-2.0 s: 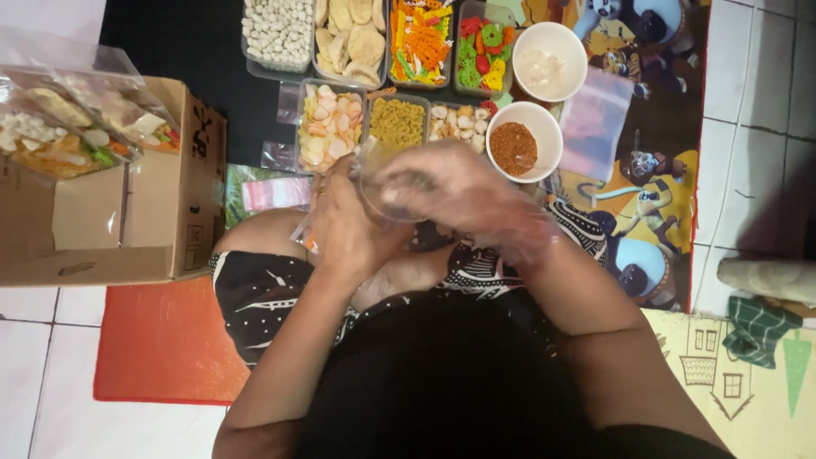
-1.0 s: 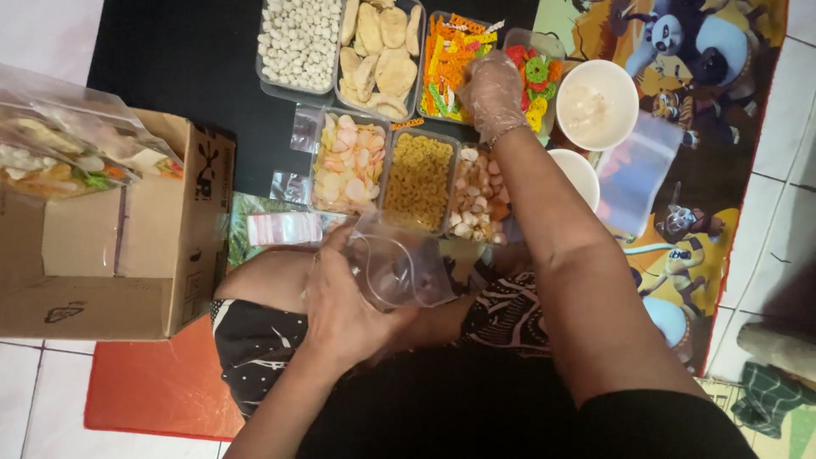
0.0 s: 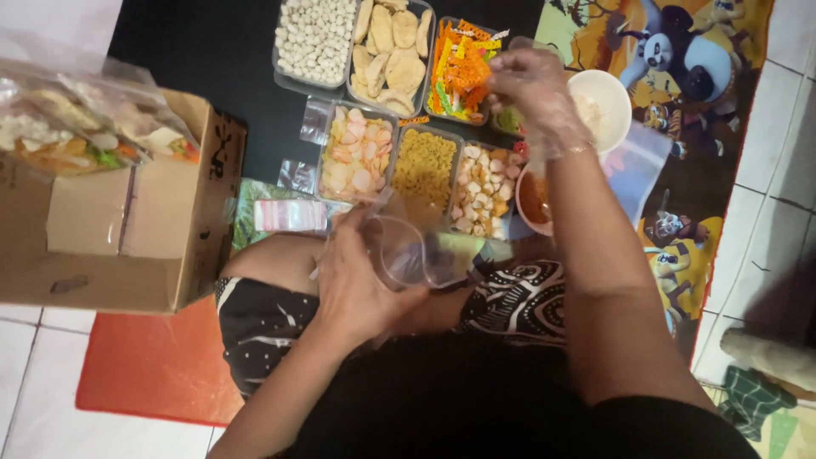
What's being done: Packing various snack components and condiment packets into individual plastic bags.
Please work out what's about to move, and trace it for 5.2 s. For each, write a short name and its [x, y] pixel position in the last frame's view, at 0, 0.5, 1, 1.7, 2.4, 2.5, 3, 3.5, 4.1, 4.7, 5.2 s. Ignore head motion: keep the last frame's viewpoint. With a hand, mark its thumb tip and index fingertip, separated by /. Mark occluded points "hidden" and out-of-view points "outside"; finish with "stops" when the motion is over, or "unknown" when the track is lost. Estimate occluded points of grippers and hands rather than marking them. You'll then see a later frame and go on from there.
clear plastic zip bag with colorful crackers: [403, 258] [397, 280] [395, 303] [397, 307] [383, 299] [389, 289] [404, 301] [408, 299] [412, 278] [406, 292] [417, 307]
orange lattice cracker stick: [479, 92] [466, 271] [406, 269] [389, 273] [400, 281] [401, 282] [407, 286] [403, 288] [403, 274] [399, 292] [408, 309]
green lattice cracker stick: hidden hidden hidden hidden [356, 314] [366, 304] [380, 298] [381, 298] [390, 276] [385, 286] [389, 304]
left hand: [428, 282]/[361, 208] [425, 297]/[363, 221] [439, 323]/[371, 235] [427, 307]/[362, 237] [453, 281]/[411, 218] [459, 287]/[430, 217] [346, 290]/[335, 251] [353, 308]/[350, 278] [351, 280]/[341, 253] [365, 278]/[351, 256] [373, 288]/[365, 271]
right hand: [487, 77]/[489, 73] [498, 274]/[493, 259] [428, 253]/[420, 254] [397, 258]/[417, 255] [436, 294]/[418, 280] [455, 273]/[433, 258] [458, 275]/[436, 254] [457, 272]/[431, 255] [460, 251]/[437, 236] [460, 298]/[433, 291] [457, 315]/[426, 307]

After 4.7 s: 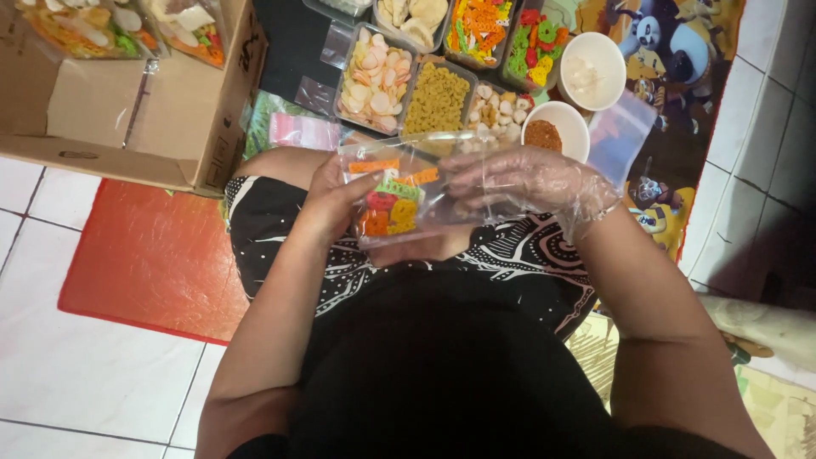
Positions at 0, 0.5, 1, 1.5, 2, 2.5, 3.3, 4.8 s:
clear plastic zip bag with colorful crackers: [423, 187] [431, 205] [430, 202] [428, 200] [427, 203] [425, 201] [420, 198] [418, 203]
orange lattice cracker stick: [421, 177] [426, 199] [429, 203] [423, 186] [424, 178] [418, 177] [428, 189] [428, 175]
green lattice cracker stick: [399, 190] [401, 209] stops
left hand: [382, 175]/[367, 159] [387, 189]/[379, 175] [383, 185]/[374, 170] [384, 185]/[376, 169] [381, 186]/[375, 171] [381, 191]/[376, 173] [381, 184]/[377, 163] [386, 189]/[385, 176]
right hand: [480, 183]/[453, 180] [474, 204]/[443, 199] [469, 203]/[446, 202] [468, 195]/[446, 191] [470, 196]/[450, 184] [454, 188]/[441, 181] [448, 203]/[445, 185] [448, 198]/[447, 187]

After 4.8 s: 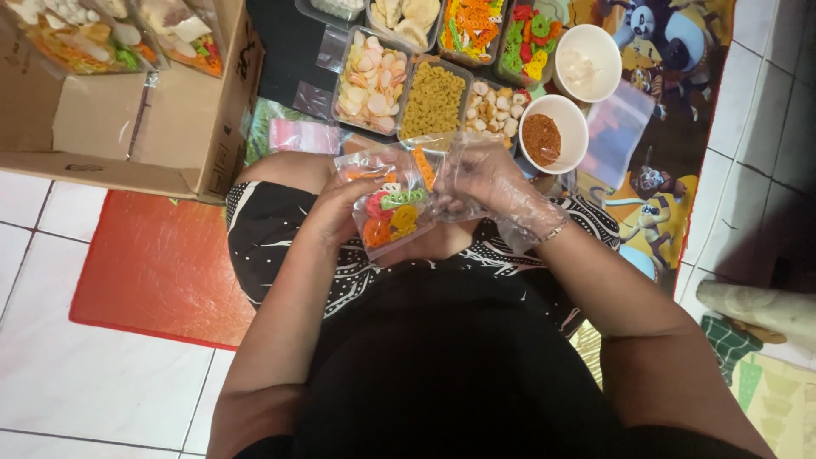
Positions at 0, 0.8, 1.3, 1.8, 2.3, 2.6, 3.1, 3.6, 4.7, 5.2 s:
orange lattice cracker stick: [423, 167] [417, 170] [411, 180] [410, 190] [408, 180] [398, 182] [402, 175] [401, 181] [387, 172] [383, 173]
left hand: [382, 183]/[381, 170] [372, 181]/[365, 161] [374, 186]/[370, 168] [372, 192]/[369, 173] [375, 186]/[371, 169] [375, 185]/[372, 167] [374, 186]/[376, 169] stops
right hand: [444, 189]/[443, 178] [448, 183]/[434, 175] [449, 188]/[418, 171] [441, 199]/[415, 183] [461, 183]/[436, 178] [460, 203]/[443, 200] [457, 212]/[427, 192] [448, 200]/[428, 191] [449, 201]/[423, 182] [449, 211]/[427, 188]

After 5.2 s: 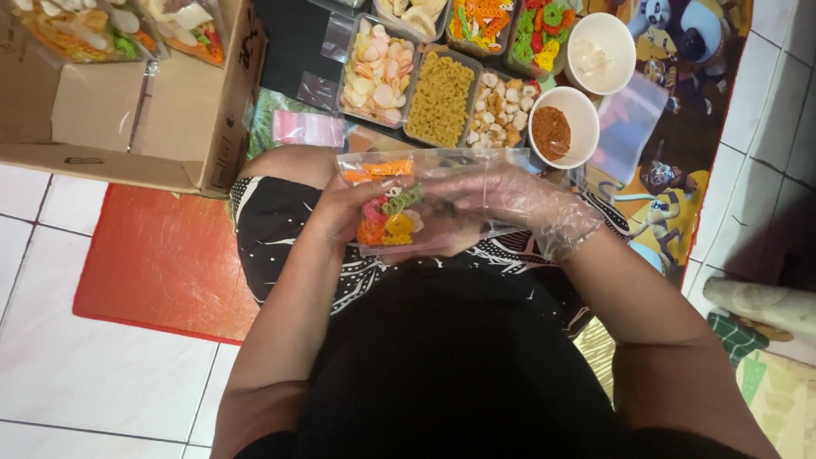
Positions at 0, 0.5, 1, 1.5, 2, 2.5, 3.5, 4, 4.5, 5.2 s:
clear plastic zip bag with colorful crackers: [431, 199] [431, 200] [431, 201] [431, 206] [438, 204] [442, 203] [436, 196] [432, 186] [442, 182] [439, 181]
orange lattice cracker stick: [389, 168] [391, 168] [391, 170] [384, 175] [385, 187] [393, 186] [371, 179] [373, 168] [377, 162] [376, 159]
green lattice cracker stick: [403, 200] [409, 202] [408, 204] [413, 208] [421, 207] [434, 207] [406, 204] [417, 195] [418, 185] [418, 185]
left hand: [389, 185]/[385, 164] [381, 183]/[379, 166] [382, 181]/[382, 166] [387, 188]/[383, 168] [382, 187]/[384, 173] [392, 199]/[396, 180] [382, 205]/[373, 172] [385, 216]/[382, 177] [379, 207]/[379, 175] [382, 209]/[375, 178]
right hand: [456, 209]/[434, 185] [452, 210]/[423, 191] [458, 208]/[433, 194] [449, 212]/[422, 201] [440, 211]/[418, 192] [468, 196]/[438, 195] [471, 214]/[435, 214] [481, 185]/[440, 183] [491, 172]/[450, 167] [491, 184]/[453, 174]

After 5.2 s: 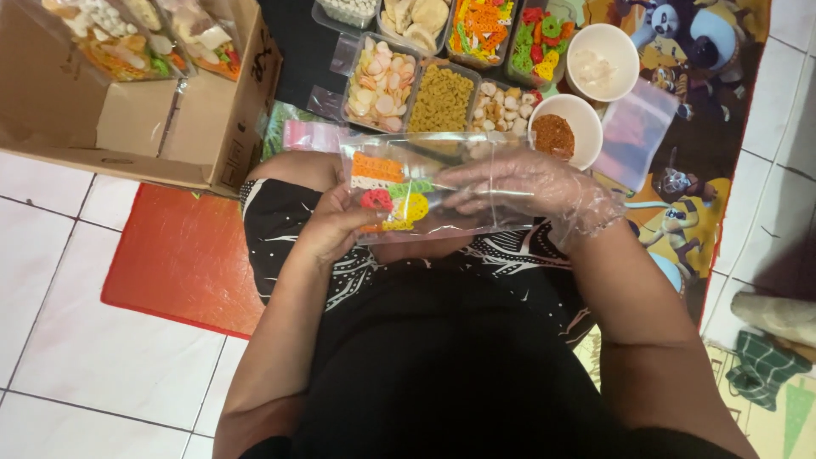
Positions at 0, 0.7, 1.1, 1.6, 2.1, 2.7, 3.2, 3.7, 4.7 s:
clear plastic zip bag with colorful crackers: [436, 186] [427, 196] [423, 196] stops
left hand: [384, 214]/[379, 186] [382, 198]/[378, 179] [390, 207]/[382, 183] [389, 205]/[381, 188] [393, 207]/[385, 191] [394, 211]/[385, 189] [394, 207]/[384, 189] [365, 178]/[375, 180] [368, 182]/[374, 176]
right hand: [480, 187]/[445, 179] [467, 204]/[438, 197] [456, 204]/[434, 201] [452, 203]/[430, 198] [454, 211]/[423, 199] [460, 204]/[431, 194] [464, 195]/[438, 181] [457, 197]/[438, 190] [453, 196]/[443, 190]

